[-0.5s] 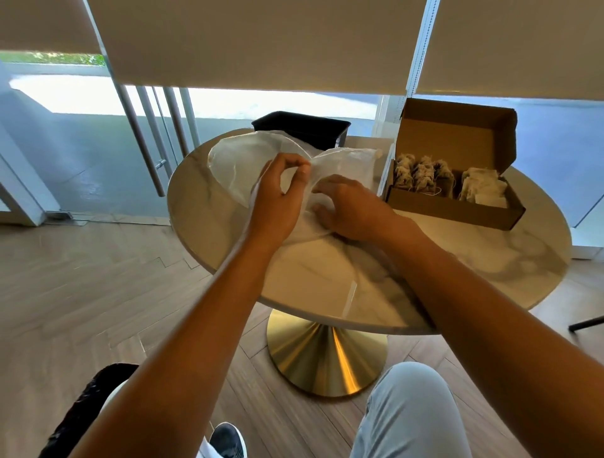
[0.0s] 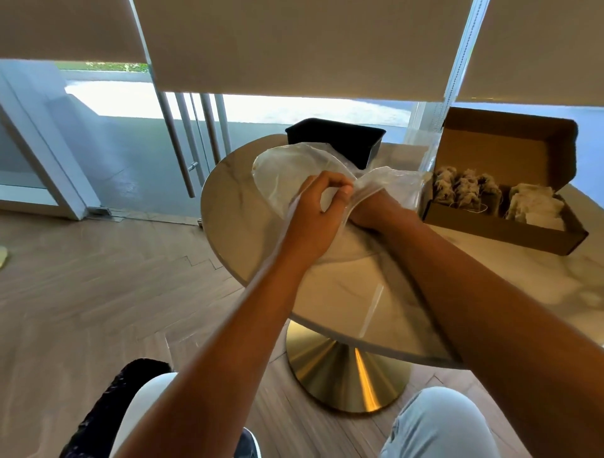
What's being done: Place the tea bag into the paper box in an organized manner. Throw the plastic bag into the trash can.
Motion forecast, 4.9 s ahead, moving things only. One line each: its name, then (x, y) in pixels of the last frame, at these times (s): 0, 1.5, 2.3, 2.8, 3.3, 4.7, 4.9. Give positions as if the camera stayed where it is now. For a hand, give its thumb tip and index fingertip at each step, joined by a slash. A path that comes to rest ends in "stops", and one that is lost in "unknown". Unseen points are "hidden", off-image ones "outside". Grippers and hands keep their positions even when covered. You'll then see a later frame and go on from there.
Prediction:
clear plastic bag: (307, 172) (321, 190) (317, 192) (316, 191) (319, 191) (312, 190) (313, 189)
small tea bag: hidden (428, 197) (421, 201) (429, 203) (456, 187) (447, 196) (491, 187)
left hand: (346, 185)/(350, 181) (423, 188)/(415, 192) (415, 193)/(412, 194) (417, 191)/(415, 190) (410, 196)/(419, 193) (421, 199)/(415, 190) (455, 188)/(451, 180)
right hand: (338, 197)/(344, 203) (426, 209)/(442, 196) (422, 210)/(437, 200) (431, 209)/(433, 191) (454, 195)/(472, 187) (445, 206)/(456, 188) (489, 191)/(502, 182)

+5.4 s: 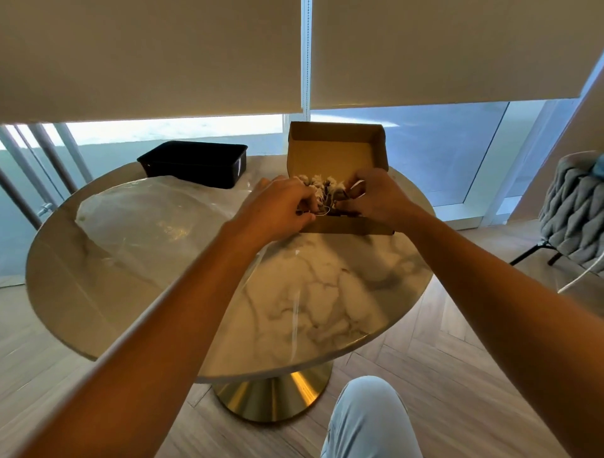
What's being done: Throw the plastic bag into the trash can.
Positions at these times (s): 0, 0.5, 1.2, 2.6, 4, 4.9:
clear plastic bag: (165, 227) (165, 227) (148, 228) (157, 248) outside outside
left hand: (316, 211)/(316, 205) (314, 215)/(314, 211) (259, 220)/(255, 210) (112, 248)/(68, 206) outside outside
right hand: (336, 205)/(344, 193) (337, 207)/(338, 205) (284, 195)/(281, 192) (213, 215)/(216, 200) outside outside

